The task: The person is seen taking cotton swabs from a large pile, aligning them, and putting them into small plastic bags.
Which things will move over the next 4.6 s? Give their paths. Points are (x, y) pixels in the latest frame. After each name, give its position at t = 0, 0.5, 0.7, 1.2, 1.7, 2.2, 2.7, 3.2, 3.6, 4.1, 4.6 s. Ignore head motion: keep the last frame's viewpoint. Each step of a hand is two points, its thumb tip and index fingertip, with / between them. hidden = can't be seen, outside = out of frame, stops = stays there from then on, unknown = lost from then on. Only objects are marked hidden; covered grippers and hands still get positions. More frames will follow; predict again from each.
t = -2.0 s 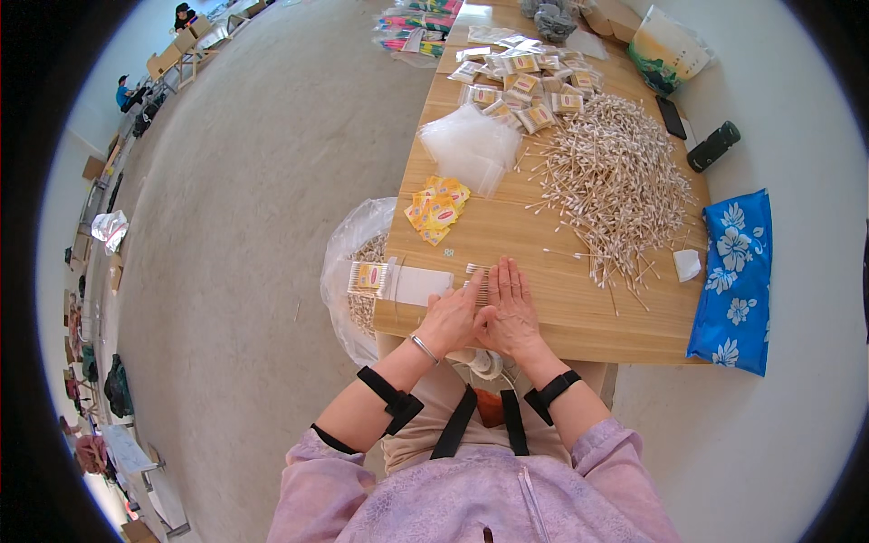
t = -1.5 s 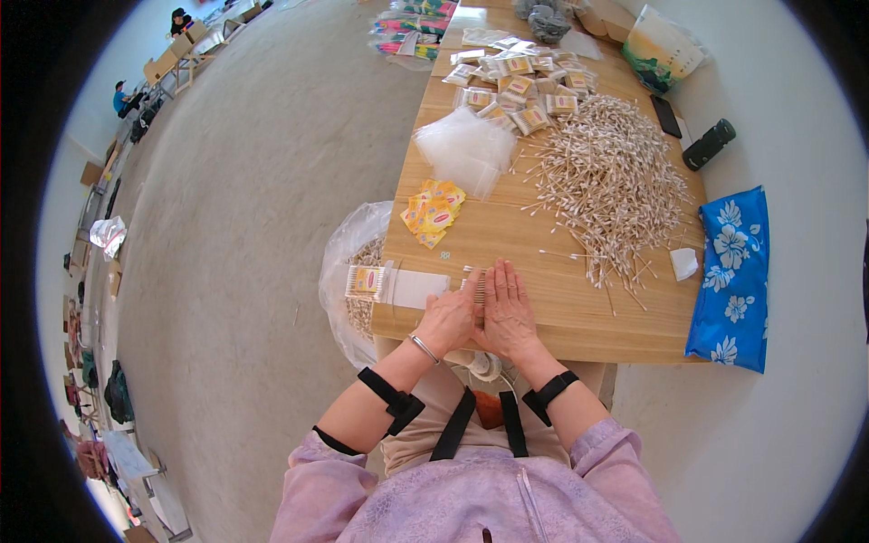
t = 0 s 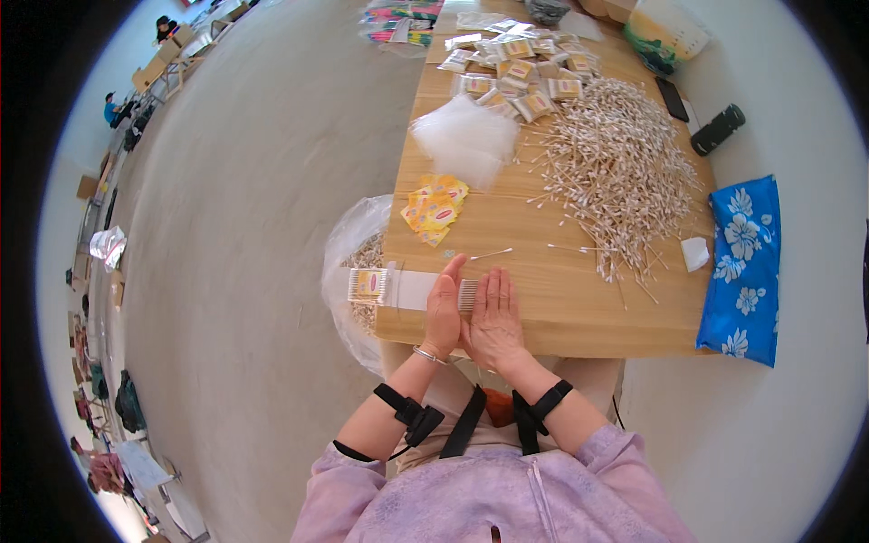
aligned bunch of cotton swabs: (467, 295) (431, 291) (428, 289) (424, 292) (399, 290) (398, 286) (399, 287) hidden hidden hidden hidden
right hand: (459, 321)/(486, 276) (422, 317)/(447, 272) (421, 323)/(443, 275) (417, 325)/(446, 274) (393, 326)/(419, 274) (387, 320)/(410, 270) (406, 276)/(420, 244) (380, 276)/(392, 245) (390, 275)/(387, 246) (386, 277)/(380, 252) (378, 277)/(374, 259)

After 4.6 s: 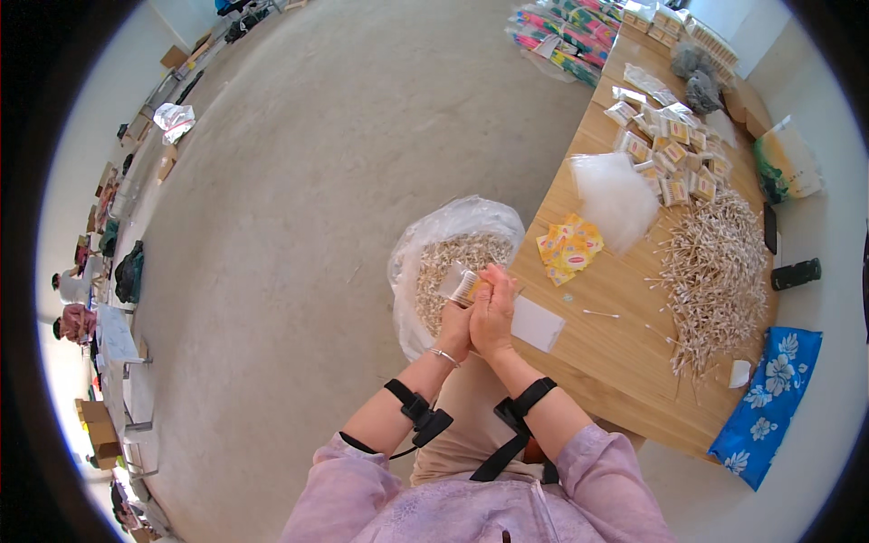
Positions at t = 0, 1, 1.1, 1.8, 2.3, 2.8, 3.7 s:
left hand: (479, 292)/(481, 288) (464, 286)/(466, 281) (459, 277)/(461, 273) (462, 276)/(471, 277) (470, 302)/(469, 288) (475, 272)/(481, 283) (455, 270)/(460, 284)
right hand: (481, 287)/(483, 268) (474, 286)/(482, 266) (475, 286)/(483, 266) (472, 289)/(480, 268) (478, 290)/(483, 267) (476, 288)/(494, 264) (493, 271)/(481, 264)

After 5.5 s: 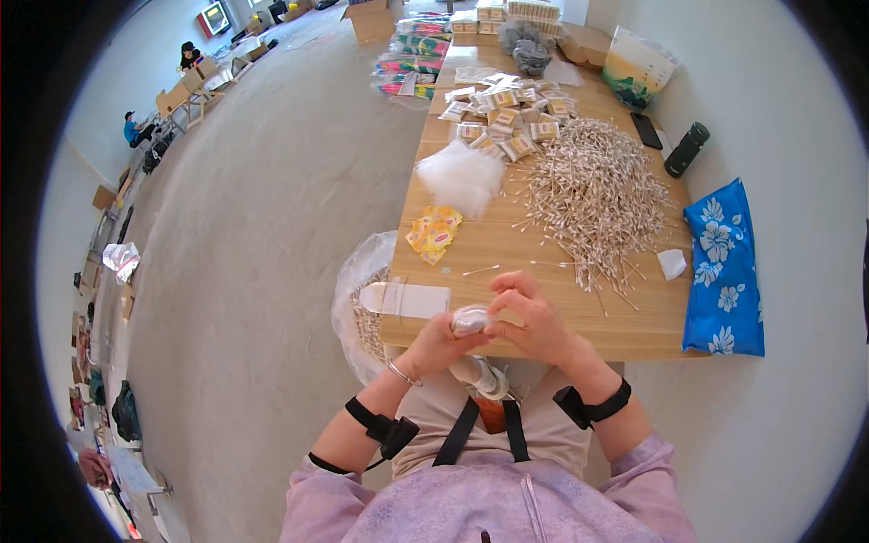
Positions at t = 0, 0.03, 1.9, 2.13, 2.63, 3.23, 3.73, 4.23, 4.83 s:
small plastic swab bag with yellow label: (470, 320) (471, 320) (495, 321) stops
left hand: (489, 341)/(490, 330) (490, 342)/(491, 331) (480, 325)/(488, 322) (483, 330)/(490, 323) (488, 321)/(488, 313) (486, 330)/(485, 314) (488, 321)/(487, 304) (490, 325)/(490, 311) (482, 322)/(487, 313)
right hand: (491, 325)/(500, 316) (492, 326)/(501, 317) (515, 328)/(508, 316) (516, 328)/(509, 317) (506, 325)/(503, 313) (497, 332)/(497, 317) (498, 325)/(496, 312) (504, 321)/(500, 307) (513, 318)/(504, 308)

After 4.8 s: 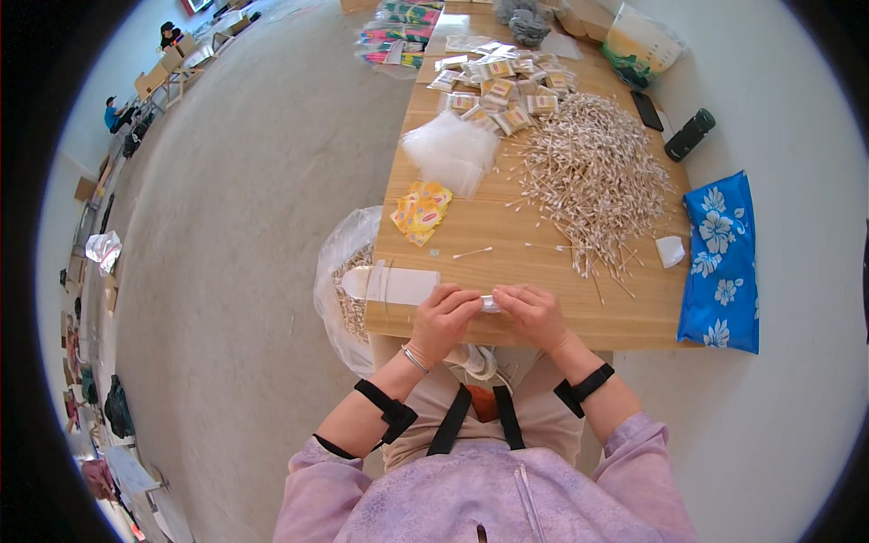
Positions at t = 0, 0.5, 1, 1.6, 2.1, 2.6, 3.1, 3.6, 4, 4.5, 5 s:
small plastic swab bag with yellow label: (487, 304) (484, 304) (484, 302) (482, 302) (479, 303) (488, 303) (483, 303) (496, 303) (501, 320) (494, 332) (536, 97)
left hand: (472, 309)/(479, 301) (474, 312)/(479, 302) (475, 302)/(471, 300) (475, 303)/(469, 295) (475, 302)/(471, 296) (475, 301)/(475, 292) (477, 291)/(471, 296) (475, 307)/(473, 289) (499, 333)/(505, 305) (502, 341)/(505, 327) (444, 289)/(443, 285)
right hand: (505, 305)/(496, 295) (504, 307)/(494, 295) (495, 300)/(497, 297) (491, 301)/(493, 293) (490, 303)/(492, 300) (488, 302)/(490, 293) (487, 294)/(489, 296) (500, 274)/(498, 279) (489, 285)/(490, 291) (479, 302)/(480, 305) (535, 146)/(530, 153)

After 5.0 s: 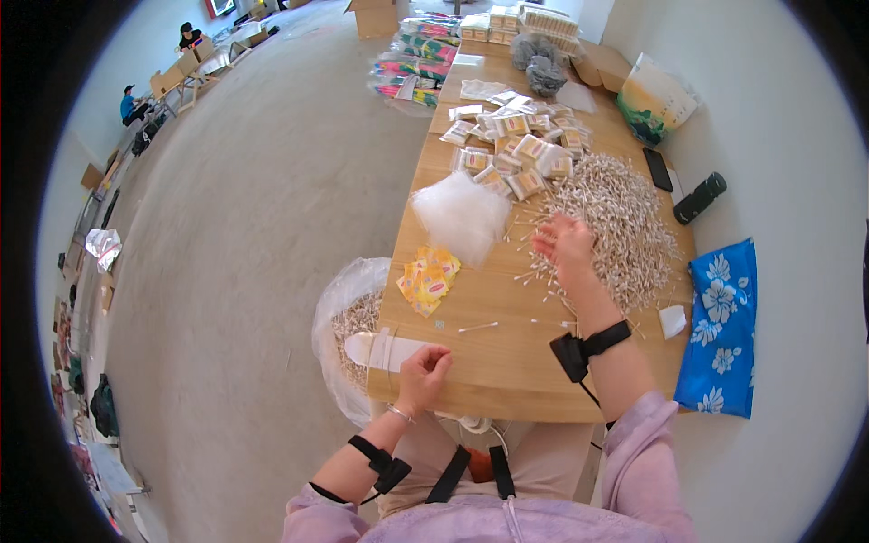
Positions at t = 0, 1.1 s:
left hand: (447, 356)/(446, 352) (465, 337)/(460, 324)
right hand: (549, 217)/(542, 223) (490, 279)/(492, 286)

